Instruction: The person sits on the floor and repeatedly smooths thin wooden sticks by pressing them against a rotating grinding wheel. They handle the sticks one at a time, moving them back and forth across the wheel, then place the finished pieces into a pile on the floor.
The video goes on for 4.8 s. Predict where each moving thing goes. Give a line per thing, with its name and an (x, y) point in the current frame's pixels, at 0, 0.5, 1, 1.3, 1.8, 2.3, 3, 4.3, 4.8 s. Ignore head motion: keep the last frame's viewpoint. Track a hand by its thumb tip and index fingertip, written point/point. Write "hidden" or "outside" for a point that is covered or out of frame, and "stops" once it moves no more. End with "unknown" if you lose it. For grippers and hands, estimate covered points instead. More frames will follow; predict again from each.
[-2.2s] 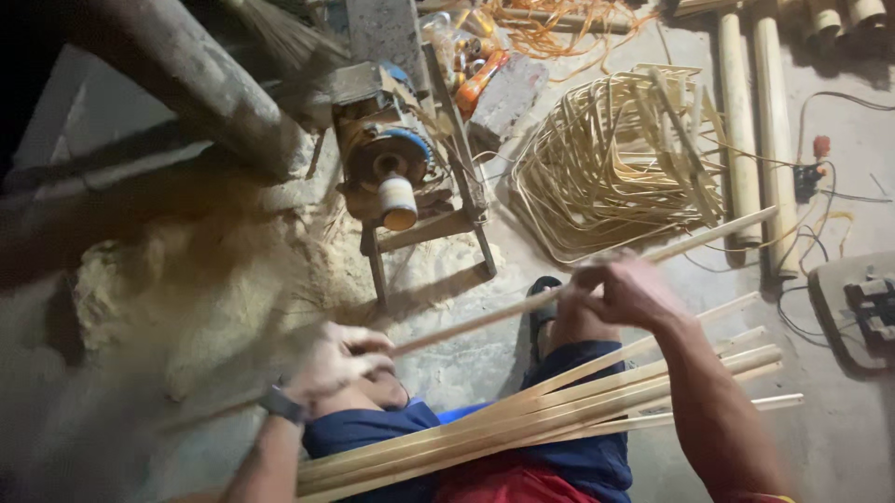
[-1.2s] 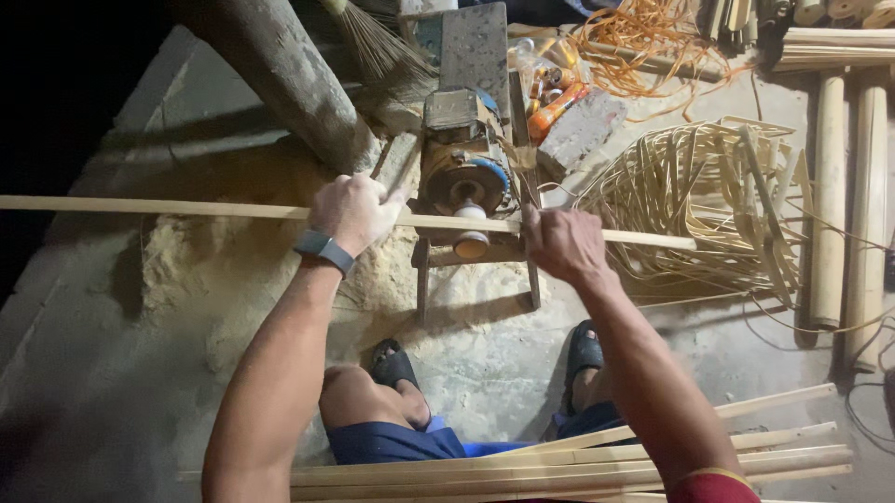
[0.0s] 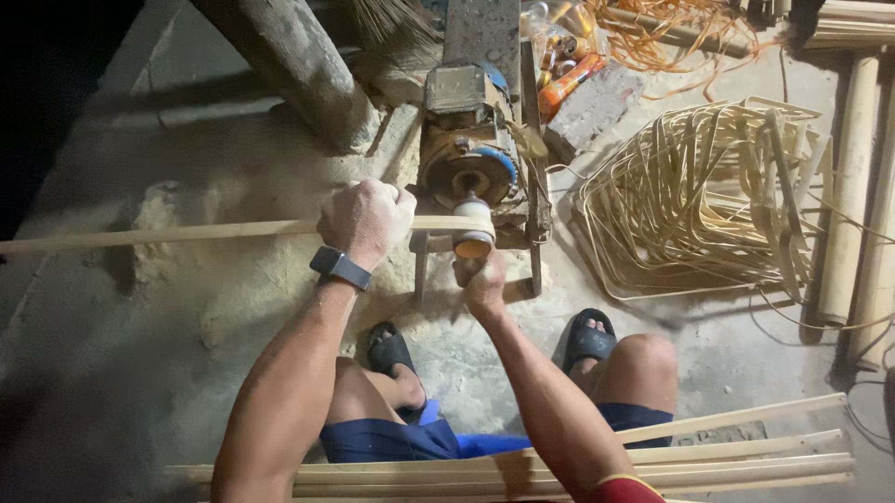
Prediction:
thin bamboo strip: (273, 229) (412, 240) (450, 267) (402, 199) (403, 237) (393, 219) (403, 220) (462, 270) (692, 232)
left hand: (404, 189)/(393, 203) (424, 224)/(422, 245) (448, 277)/(452, 278) (371, 257)/(385, 277) (326, 225)/(317, 217) (374, 185)/(366, 201) (397, 188)/(389, 198) (444, 268)/(451, 274) (522, 409)/(512, 396)
right hand: (486, 247)/(467, 251) (482, 248)/(465, 252) (505, 263)/(485, 292) (596, 250)/(614, 224) (562, 252)/(572, 260) (546, 225)/(553, 256) (501, 258)/(498, 275) (527, 283)/(514, 304) (786, 280)/(812, 304)

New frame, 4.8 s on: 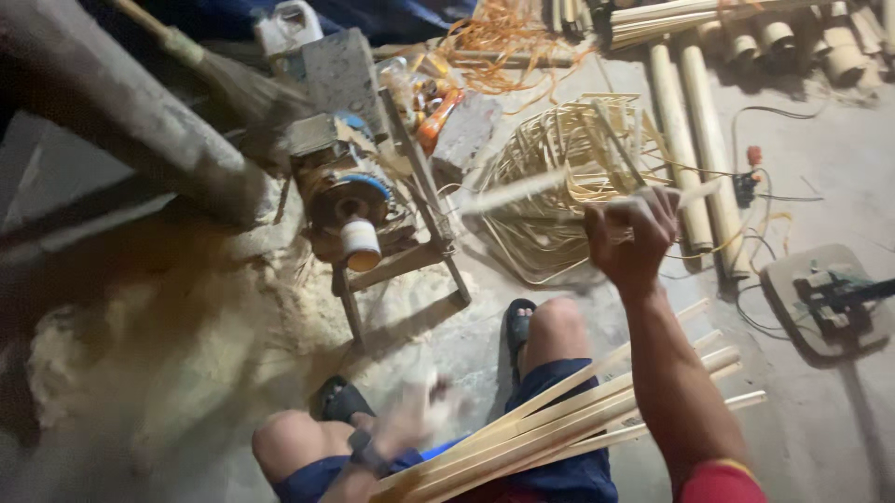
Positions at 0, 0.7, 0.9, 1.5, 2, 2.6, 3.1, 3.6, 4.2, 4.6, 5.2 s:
thin bamboo strip: hidden (530, 385) (433, 355) (226, 272) (169, 283) (177, 293) (173, 302) (310, 280) (358, 295) (314, 244) (317, 231)
left hand: (457, 393)/(448, 386) (453, 448)/(448, 441) (402, 395)/(384, 381) (282, 229)/(271, 246) (261, 234)/(258, 246) (276, 233)/(269, 244) (286, 234)/(281, 259) (319, 265)/(322, 285) (356, 301)/(364, 304) (271, 302)/(293, 322) (235, 246)/(229, 258)
right hand: (588, 204)/(610, 215) (553, 342)/(578, 347) (531, 293)/(558, 298) (421, 212)/(445, 237) (415, 229)/(422, 249) (413, 255)/(413, 284) (385, 274)/(379, 291) (394, 266)/(383, 279) (396, 277)/(394, 305) (446, 234)/(472, 197) (434, 231)/(452, 227)

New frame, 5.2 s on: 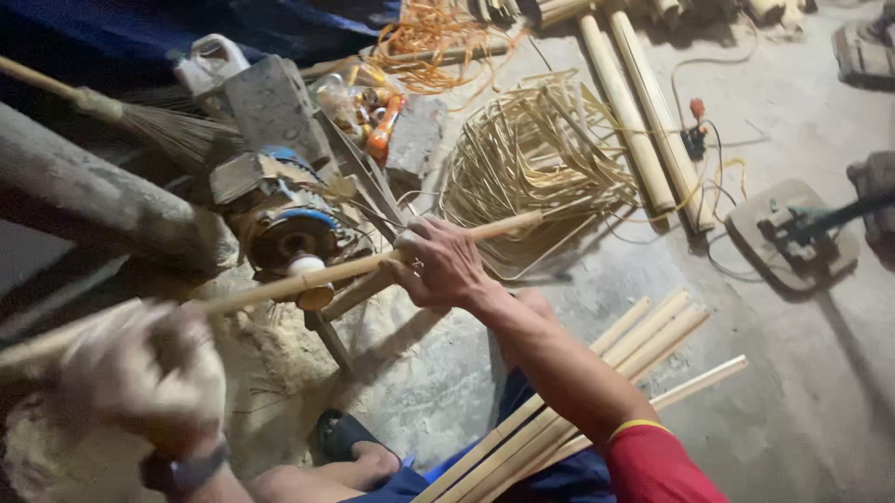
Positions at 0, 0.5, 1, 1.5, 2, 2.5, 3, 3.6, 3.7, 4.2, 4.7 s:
thin bamboo strip: (266, 293) (235, 322) (255, 316) (257, 312) (227, 332) (191, 354) (298, 315) (298, 335) (301, 334) (318, 339) (340, 358)
left hand: (177, 331)/(176, 343) (206, 300)/(195, 312) (239, 285)/(228, 307) (226, 279)/(226, 298) (242, 282)/(238, 303) (247, 281)/(251, 299) (260, 286)/(268, 309) (260, 294)/(287, 308) (266, 295)/(288, 306) (285, 315)/(299, 319) (276, 354)/(306, 366)
right hand: (390, 265)/(407, 257) (354, 250)/(380, 254) (380, 248)/(407, 266) (399, 258)/(412, 280) (408, 284)/(413, 308) (372, 327)/(379, 348) (365, 327)/(369, 348) (368, 318)/(377, 340) (369, 318)/(375, 339) (376, 319)/(376, 342) (408, 315)/(407, 343)

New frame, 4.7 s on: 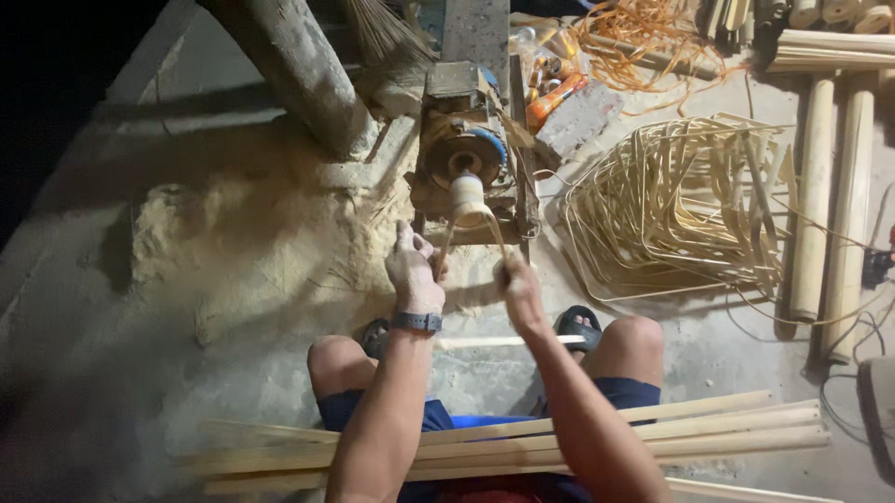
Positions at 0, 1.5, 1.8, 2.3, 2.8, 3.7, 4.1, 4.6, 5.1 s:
thin bamboo strip: hidden hidden hidden (460, 333) (348, 179) (292, 181) (317, 214) (423, 233) (428, 237)
bundle of bamboo strips: (510, 450) (489, 399) (495, 385) stops
left hand: (399, 221)/(417, 244) (447, 432)/(453, 396) (448, 402)/(456, 377) (418, 350)/(423, 337) (396, 152)/(379, 165) (386, 148)/(379, 156) (398, 169)/(394, 190) (422, 212)/(425, 225) (419, 241)/(431, 248)
right hand: (517, 251)/(501, 275) (635, 430)/(648, 369) (647, 371)/(654, 343) (609, 319)/(623, 324) (536, 182)/(548, 207) (497, 203)/(486, 231) (471, 223)/(458, 236) (472, 223)/(461, 234) (517, 231)/(496, 244)

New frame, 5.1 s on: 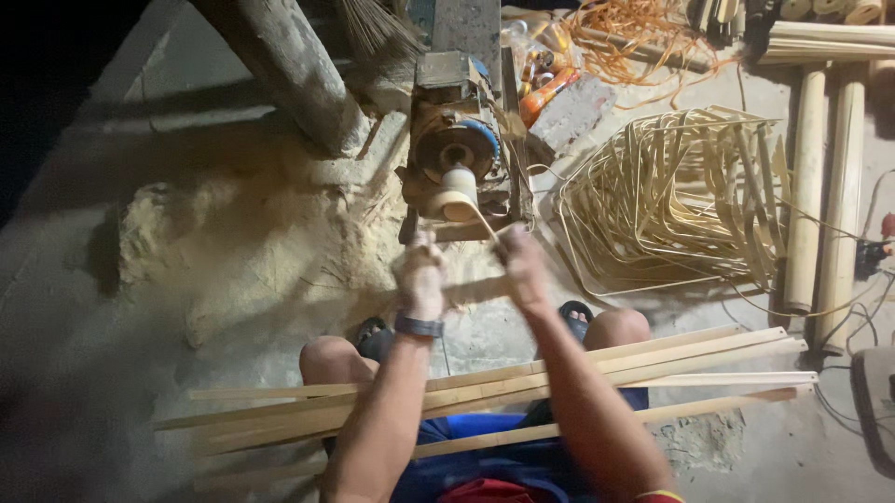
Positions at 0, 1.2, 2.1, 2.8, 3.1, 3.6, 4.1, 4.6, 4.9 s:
thin bamboo strip: (429, 231) (386, 172) (342, 178) (428, 229) (443, 243) (552, 258) hidden hidden hidden
thin bamboo strip: hidden hidden hidden hidden hidden hidden (511, 354) (390, 226) (313, 185)
left hand: (420, 235)/(432, 242) (378, 143)/(369, 154) (398, 141)/(386, 159) (423, 208)/(429, 225) (431, 238)/(439, 246) (521, 256)/(515, 247) (483, 363)/(486, 362) (426, 206)/(399, 227) (406, 160)/(388, 174)
right hand: (519, 226)/(498, 238) (532, 187)/(532, 219) (469, 230)/(463, 250) (473, 231)/(467, 252) (483, 259)/(473, 273) (582, 255)/(601, 246) (640, 265)/(638, 255) (581, 215)/(596, 231) (540, 182)/(552, 210)

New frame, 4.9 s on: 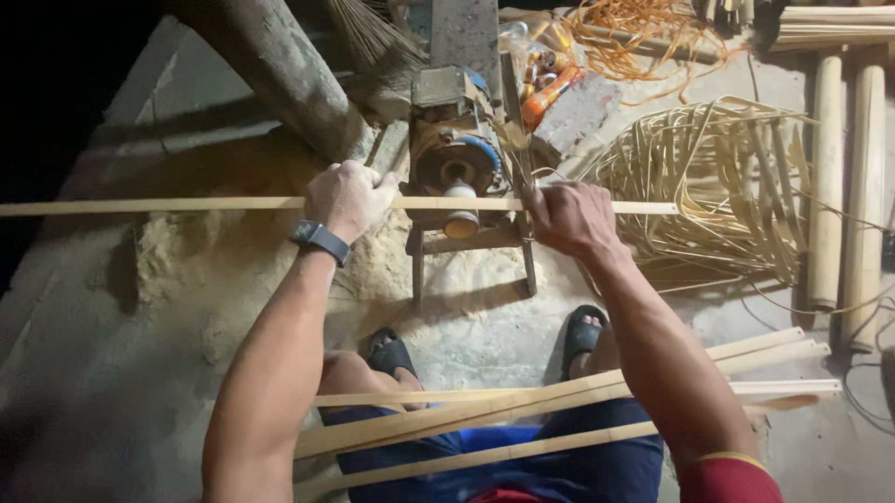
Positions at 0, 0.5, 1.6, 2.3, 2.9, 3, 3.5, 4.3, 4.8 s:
thin bamboo strip: (308, 204) (297, 192) (279, 167) (285, 178) (352, 248) (357, 254) (425, 234) (265, 241) (376, 221)
left hand: (398, 174)/(382, 189) (391, 156)/(375, 173) (393, 147)/(379, 165) (397, 154)/(387, 172) (400, 193)/(396, 217) (402, 198)/(402, 221) (417, 216)/(428, 241) (272, 226)/(303, 254) (355, 181)/(336, 194)
right hand: (532, 191)/(547, 217) (538, 199)/(539, 234) (492, 241)/(491, 256) (443, 253)/(442, 271) (467, 243)/(465, 265) (469, 242)/(467, 265) (472, 248)/(467, 270) (557, 239)/(587, 196) (528, 221)/(571, 240)

